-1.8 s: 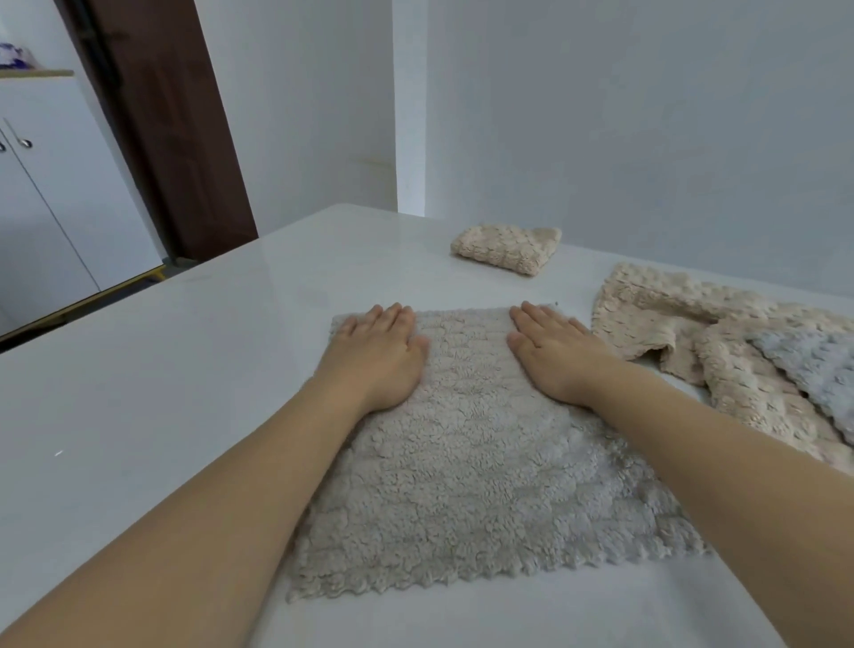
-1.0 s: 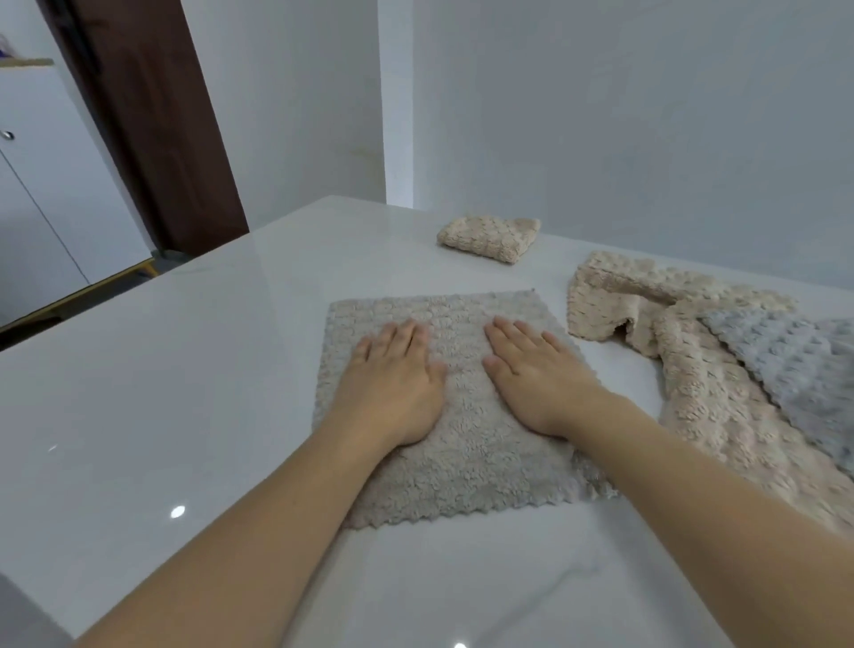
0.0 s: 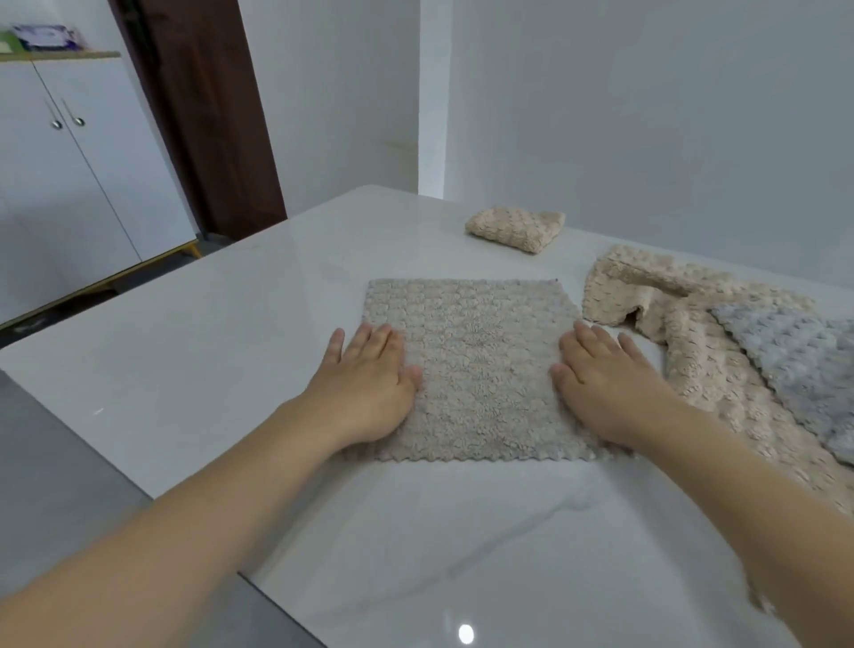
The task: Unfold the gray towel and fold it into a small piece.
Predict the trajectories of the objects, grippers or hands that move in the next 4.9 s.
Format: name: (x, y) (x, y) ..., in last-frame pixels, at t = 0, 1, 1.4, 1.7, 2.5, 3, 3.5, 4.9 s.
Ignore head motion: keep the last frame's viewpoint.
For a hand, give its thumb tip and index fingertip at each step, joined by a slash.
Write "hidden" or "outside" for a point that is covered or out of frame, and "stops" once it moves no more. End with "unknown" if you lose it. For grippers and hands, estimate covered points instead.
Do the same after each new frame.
left hand: (410, 358)/(393, 320) (404, 277)/(380, 255) (456, 328)/(440, 294) (390, 334)/(377, 305) (388, 374)/(375, 337) (460, 299)/(449, 276) (389, 298)/(380, 276) (436, 404)/(430, 356)
right hand: (557, 357)/(564, 323) (536, 298)/(546, 273) (502, 327)/(503, 297) (560, 341)/(564, 313) (575, 376)/(576, 340) (496, 301)/(496, 279) (544, 304)/(551, 284) (547, 400)/(551, 363)

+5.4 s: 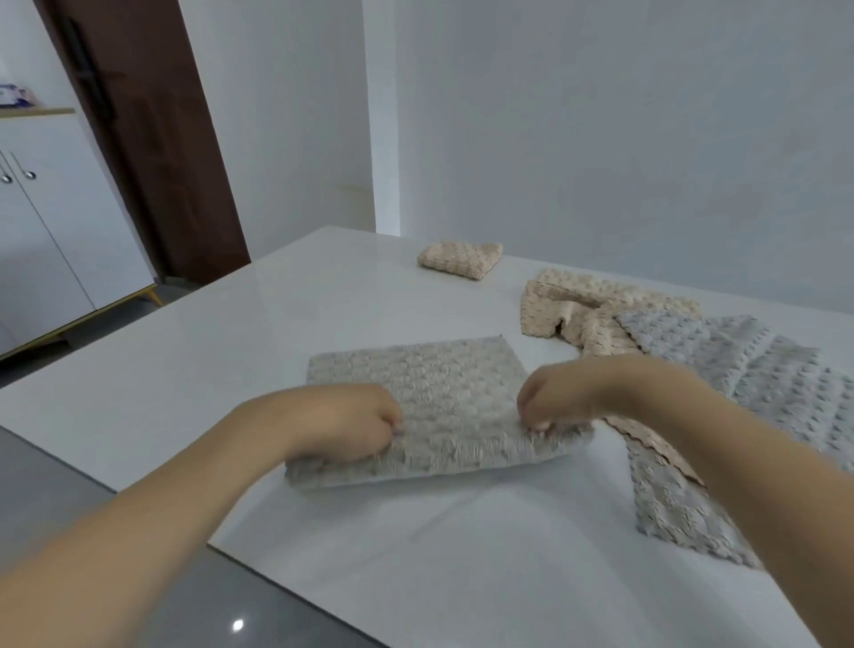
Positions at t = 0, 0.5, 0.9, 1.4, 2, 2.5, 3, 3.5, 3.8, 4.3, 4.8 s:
gray textured towel: (440, 408) (427, 399) (430, 395) (425, 400) (424, 381) (424, 378) (446, 378) (426, 384) (428, 374) (425, 374) (426, 367)
left hand: (374, 426)/(369, 437) (375, 344)/(372, 348) (387, 336)/(385, 340) (366, 347)/(363, 352) (379, 325)/(365, 345) (379, 336)/(381, 333) (407, 345)/(418, 337) (398, 347)/(388, 358) (397, 323)/(397, 338) (397, 312)/(378, 342) (388, 314)/(382, 343)
right hand: (531, 419)/(546, 430) (482, 336)/(483, 342) (477, 333)/(479, 337) (484, 332)/(485, 337) (482, 300)/(484, 282) (428, 332)/(432, 310) (453, 328)/(468, 313) (445, 336)/(450, 333) (458, 294)/(449, 337) (429, 344)/(456, 355) (445, 352)/(456, 352)

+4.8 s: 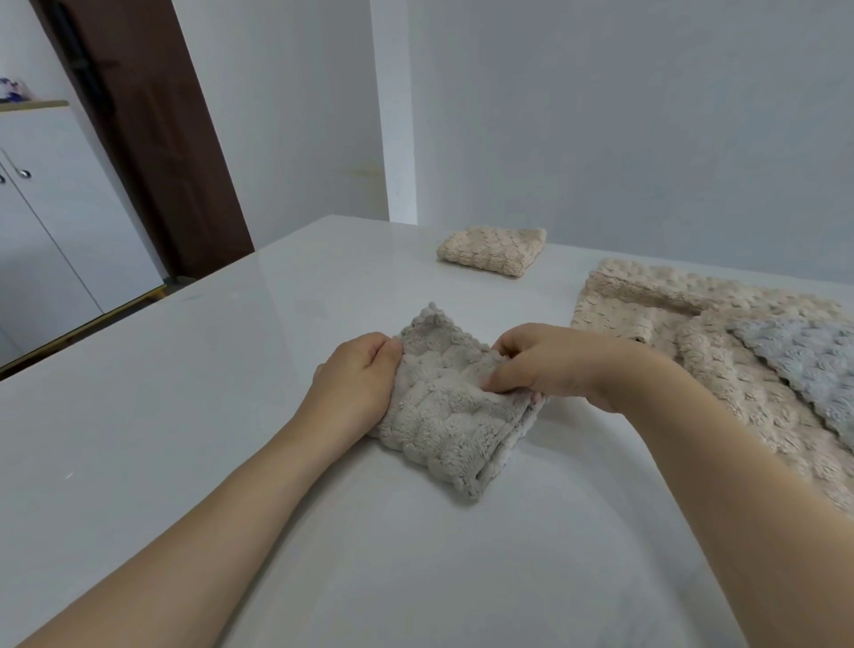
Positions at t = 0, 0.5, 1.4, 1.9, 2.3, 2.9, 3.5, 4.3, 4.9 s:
gray textured towel: (451, 401) (456, 405) (458, 409) (454, 411) (454, 414) (472, 410) (473, 400) (463, 394) (457, 369)
left hand: (395, 333)/(388, 374) (407, 348)/(401, 355) (409, 354)/(408, 361) (420, 343)/(407, 368) (417, 347)/(395, 377) (408, 349)/(389, 385) (409, 344)/(397, 379) (422, 355)/(401, 352) (499, 440)/(489, 430)
right hand: (480, 390)/(495, 388) (482, 379)/(478, 342) (481, 359)/(499, 367) (458, 356)/(498, 366) (463, 342)/(499, 365) (469, 337)/(512, 368) (520, 333)/(505, 346) (471, 342)/(526, 369) (473, 336)/(515, 373)

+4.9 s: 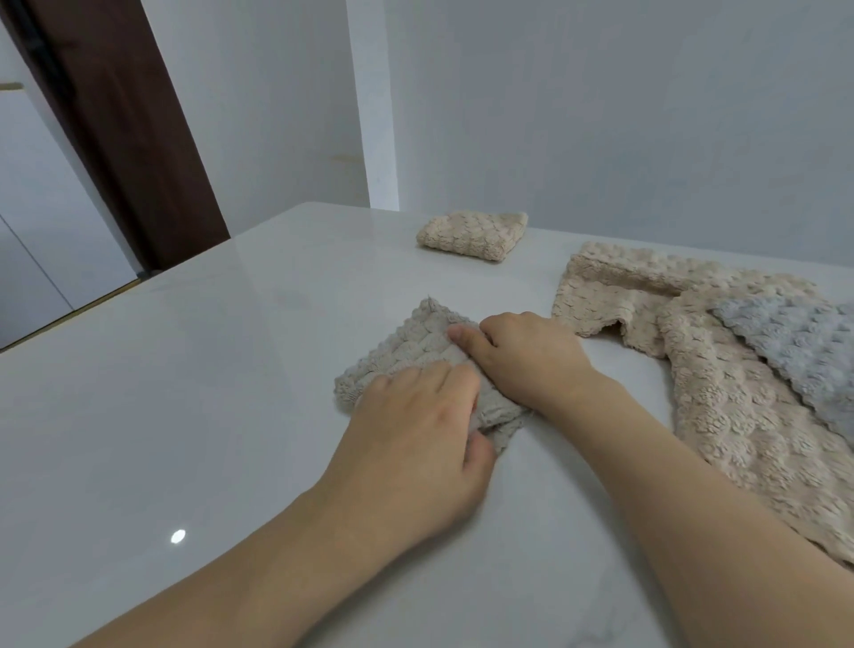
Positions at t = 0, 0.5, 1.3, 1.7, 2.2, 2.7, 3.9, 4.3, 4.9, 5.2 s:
gray textured towel: (434, 354) (430, 359) (433, 365) (459, 385) (453, 393) (446, 403) (196, 279) stops
left hand: (477, 426)/(466, 416) (460, 445)/(456, 422) (480, 434)/(460, 426) (431, 387)/(435, 362) (425, 393)/(403, 338) (381, 373)/(353, 372) (137, 275)/(140, 273) (149, 287)/(146, 285) (210, 241)/(206, 238) (454, 280)/(454, 248)
right hand: (451, 320)/(495, 358) (453, 321)/(499, 354) (453, 319)/(503, 356) (501, 292)/(491, 290) (484, 337)/(473, 316) (475, 344)/(516, 382) (257, 271)/(252, 273) (262, 270)/(265, 265) (341, 255)/(339, 230) (568, 304)/(562, 271)

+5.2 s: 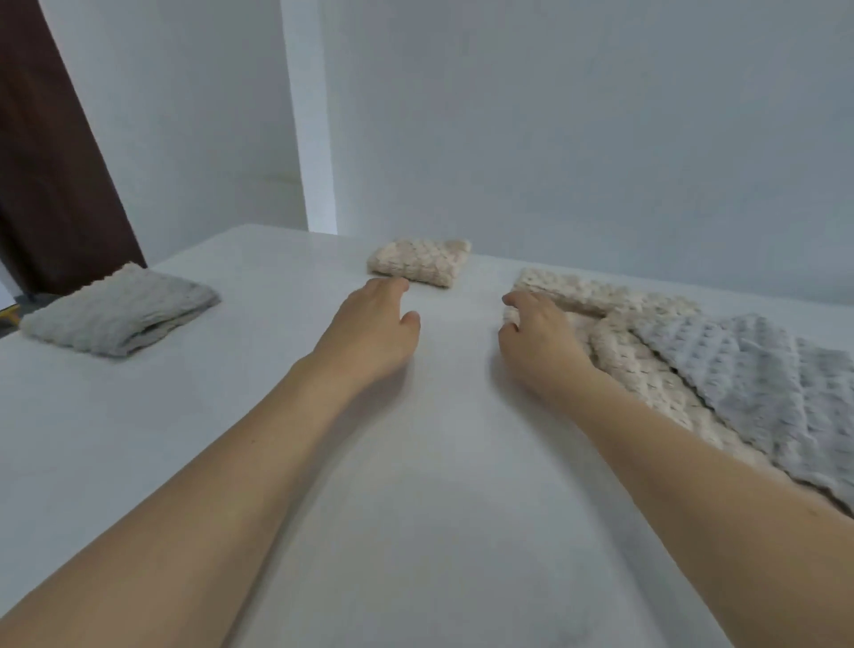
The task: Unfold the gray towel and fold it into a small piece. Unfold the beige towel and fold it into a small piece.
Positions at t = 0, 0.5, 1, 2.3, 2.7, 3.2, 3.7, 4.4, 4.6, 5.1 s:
beige textured towel: (594, 299) (595, 304) (552, 263) (398, 451) (392, 444) stops
left hand: (411, 308)/(408, 277) (507, 324)/(512, 332) (495, 200)/(500, 211) (271, 345)/(284, 348) (289, 348)/(289, 312) (290, 470)/(258, 468) (337, 336)/(342, 317) (301, 351)/(286, 324) (294, 352)/(280, 325) (366, 404)/(350, 361)
right hand: (515, 328)/(507, 297) (560, 349)/(566, 327) (617, 309)/(606, 292) (489, 323)/(472, 322) (450, 315)/(449, 297) (390, 361)/(395, 329) (395, 327)/(395, 305) (448, 340)/(455, 314) (449, 341)/(459, 315) (404, 386)/(410, 347)

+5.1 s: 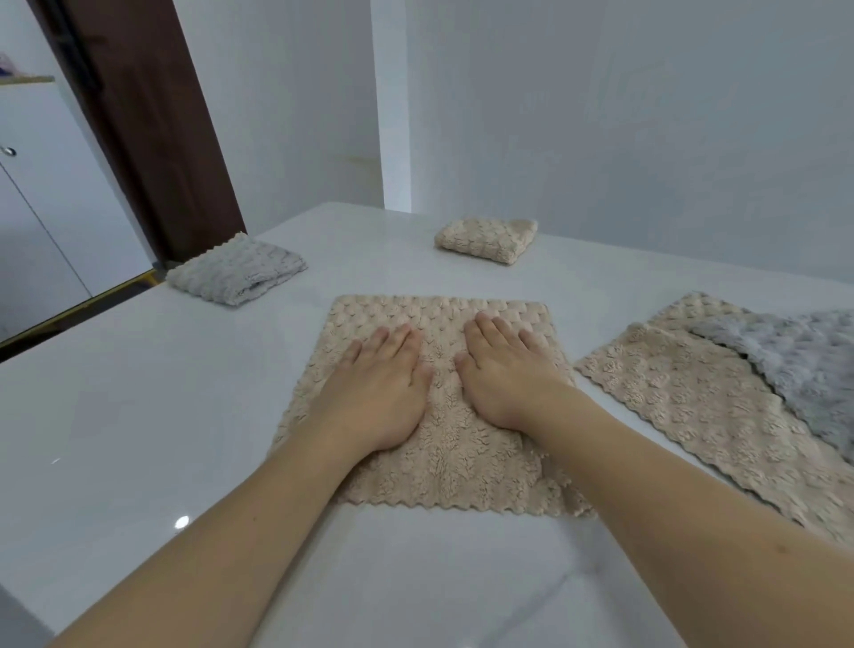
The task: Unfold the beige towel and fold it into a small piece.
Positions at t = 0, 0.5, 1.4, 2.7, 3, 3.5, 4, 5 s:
left hand: (426, 360)/(416, 323) (375, 346)/(360, 310) (400, 285)/(393, 254) (423, 357)/(412, 319) (344, 363)/(333, 327) (416, 406)/(400, 356) (354, 359)/(348, 315) (371, 301)/(353, 271)
right hand: (461, 348)/(470, 316) (500, 352)/(514, 312) (459, 306)/(468, 275) (465, 356)/(473, 322) (533, 367)/(542, 332) (466, 406)/(477, 360) (510, 372)/(522, 329) (501, 325)/(515, 294)

